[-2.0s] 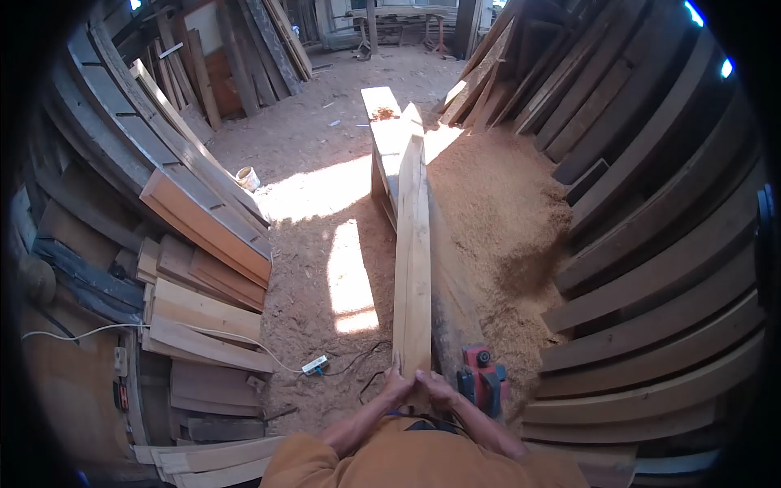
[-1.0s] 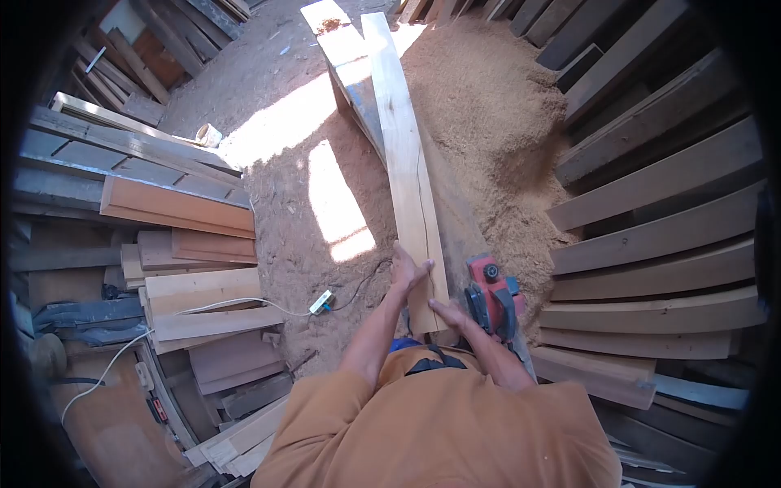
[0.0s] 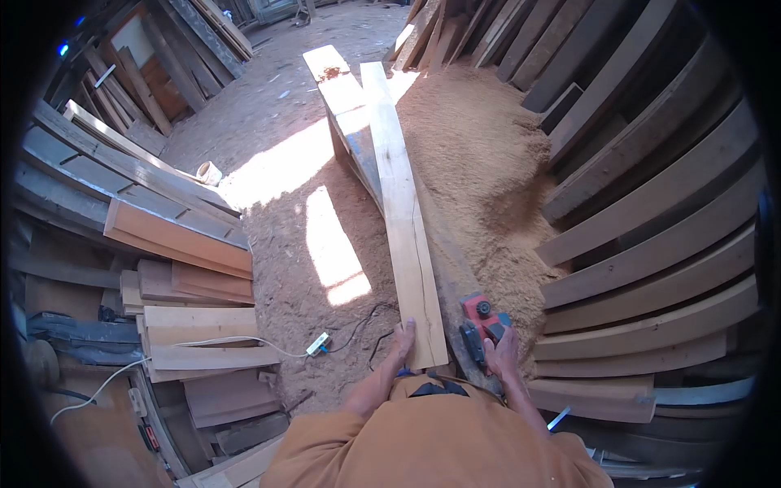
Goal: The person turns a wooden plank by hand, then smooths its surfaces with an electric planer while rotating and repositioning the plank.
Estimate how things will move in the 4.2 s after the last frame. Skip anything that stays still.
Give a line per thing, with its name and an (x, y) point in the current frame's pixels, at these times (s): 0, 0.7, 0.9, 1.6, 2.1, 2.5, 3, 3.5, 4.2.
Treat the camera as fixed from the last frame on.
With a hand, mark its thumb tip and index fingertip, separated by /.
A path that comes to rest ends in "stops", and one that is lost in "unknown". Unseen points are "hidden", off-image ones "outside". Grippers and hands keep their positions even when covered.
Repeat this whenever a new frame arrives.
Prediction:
long pale cracked wooden plank: (403, 220) (389, 230) (389, 228) (388, 228) (379, 225) (378, 224) (378, 224) (379, 224) (390, 221)
left hand: (415, 319)/(405, 323) (400, 328)/(376, 312) (395, 328)/(377, 311) (413, 341)/(377, 308) (390, 342)/(364, 305) (390, 341)/(368, 307) (393, 334)/(372, 308) (401, 329)/(373, 304) (404, 327)/(365, 303)

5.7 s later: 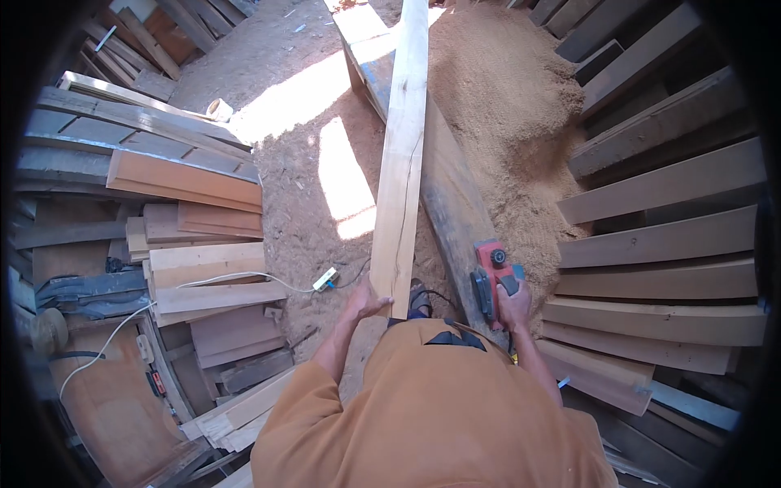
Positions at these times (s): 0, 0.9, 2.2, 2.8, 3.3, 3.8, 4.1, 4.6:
left hand: (391, 300)/(374, 272) (390, 289)/(385, 284) (395, 268)/(382, 257) (389, 276)/(389, 278) (417, 277)/(414, 278) stops

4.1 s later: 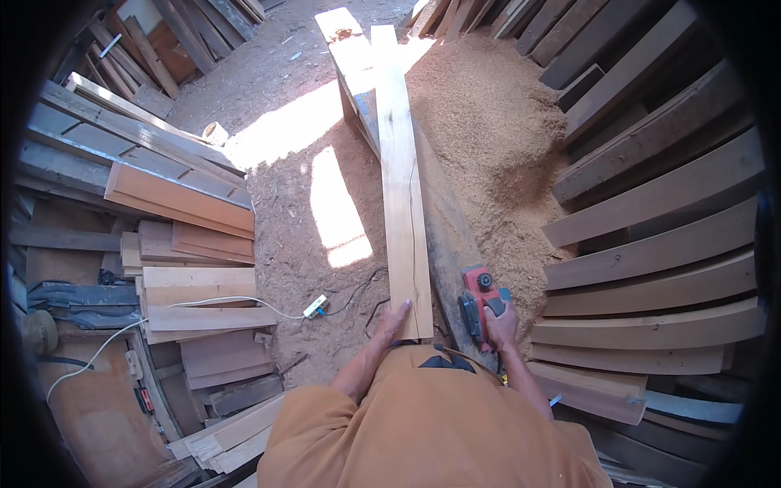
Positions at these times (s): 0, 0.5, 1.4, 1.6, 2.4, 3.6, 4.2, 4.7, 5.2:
long pale cracked wooden plank: (402, 185) (402, 185) (402, 184) (402, 184) (402, 183) (384, 179) (380, 186) (379, 192) (379, 193)
left hand: (409, 301)/(405, 302) (407, 302)/(404, 302) (408, 303)/(406, 303) (409, 302)/(407, 301) (401, 299)/(402, 297) (392, 296)/(413, 294) (395, 301)/(415, 300) stops
right hand: (486, 310)/(498, 304) (489, 309)/(499, 301) (487, 309)/(499, 302) (488, 309)/(499, 302) (424, 319)/(441, 306) (407, 325)/(418, 315) (401, 324)/(410, 318) (406, 323)/(411, 316) (428, 312)/(430, 301)

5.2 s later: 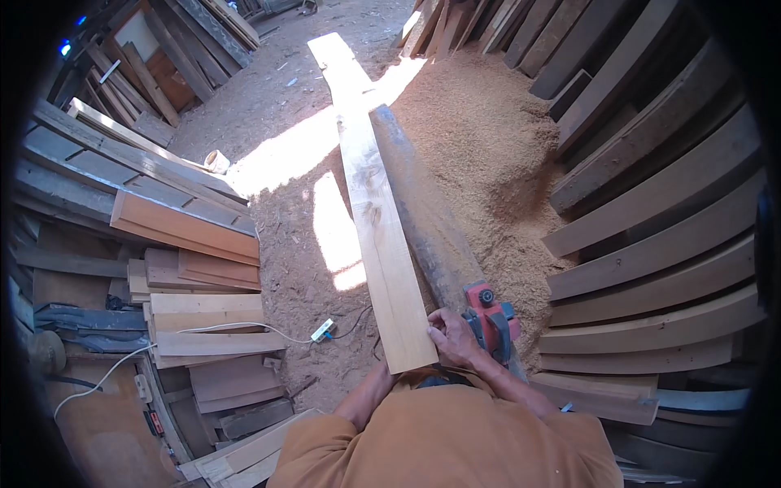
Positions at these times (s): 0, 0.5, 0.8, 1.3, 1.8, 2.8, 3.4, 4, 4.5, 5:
long pale cracked wooden plank: (377, 217) (379, 219) (394, 214) (410, 214) (402, 208) (404, 210) (339, 157) (377, 151) (415, 204) (416, 226)
red and teal electric planer: (491, 321) (491, 321) (491, 321) (491, 321) (487, 318) (489, 319) (491, 321) (491, 321) (491, 322) (509, 331)
left hand: (403, 323)/(423, 321) (401, 319)/(421, 317) (405, 320)/(415, 323) (399, 324)/(401, 317) (386, 325)/(378, 323) (395, 323)/(421, 314) (269, 270)/(307, 221) (309, 267)/(342, 230) (377, 305)/(399, 280) (422, 313)/(434, 307)
right hand: (430, 331)/(432, 319) (429, 336)/(438, 313) (415, 338)/(423, 326) (408, 339)/(408, 338) (489, 328)/(506, 309) (491, 331)/(496, 320) (489, 332)/(494, 319) (488, 332)/(493, 321) (488, 335)/(491, 323) (508, 339)/(510, 325)

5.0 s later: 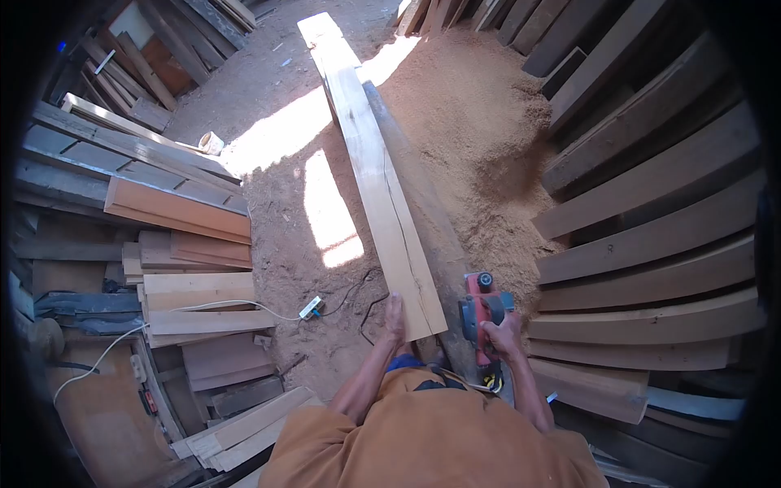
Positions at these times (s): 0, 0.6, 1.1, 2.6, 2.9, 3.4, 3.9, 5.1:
long pale cracked wooden plank: (386, 201) (394, 191) (392, 195) (392, 204) (392, 204) (377, 177) (389, 193) (393, 194)
red and teal electric planer: (486, 314) (473, 299) (443, 331) (437, 336) (407, 255) (357, 129) (396, 198) (402, 191)
left hand: (396, 291)/(411, 285) (408, 290)/(414, 292) (416, 324)/(419, 321) (400, 372)/(395, 373) (377, 332)/(381, 339) (412, 285)/(400, 277) (402, 296)/(409, 292) (401, 317)/(410, 329)
right hand: (484, 322)/(487, 308) (472, 312)/(476, 304) (442, 344)/(444, 338) (435, 351)/(439, 347) (400, 260)/(405, 263) (342, 108)/(351, 127) (390, 186)/(396, 200) (392, 178)/(400, 181)

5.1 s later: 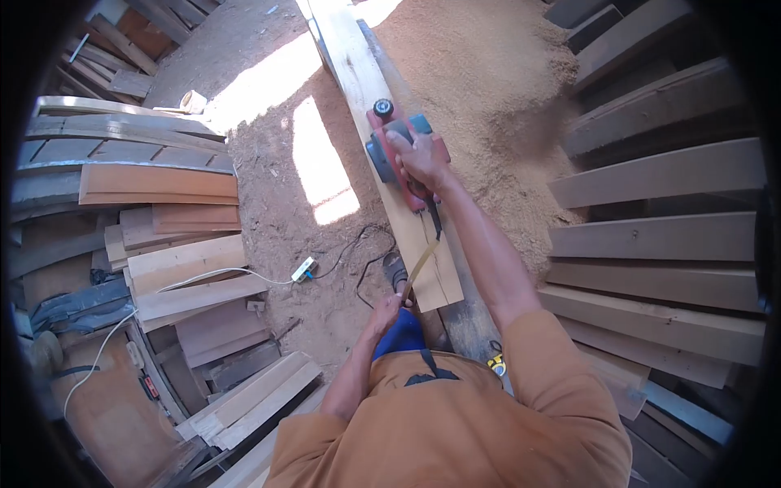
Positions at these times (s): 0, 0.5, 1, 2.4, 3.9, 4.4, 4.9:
long pale cracked wooden plank: (389, 152) (396, 170) (388, 139) (386, 143) (385, 147) (390, 149) (387, 159)
red and teal electric planer: (400, 149) (467, 323) (406, 148) (436, 217) (413, 235) (407, 184) (452, 302)
left hand: (399, 294)/(409, 306) (392, 255)/(413, 243) (397, 258)/(402, 255) (392, 256)/(407, 246) (378, 266)/(401, 256) (387, 266)/(409, 262) (435, 320)/(433, 307)
right hand: (387, 136)/(398, 138) (468, 350)/(472, 333) (394, 139)/(400, 141) (430, 228)/(434, 219) (406, 248)/(415, 234) (398, 174)/(403, 176) (448, 328)/(453, 313)

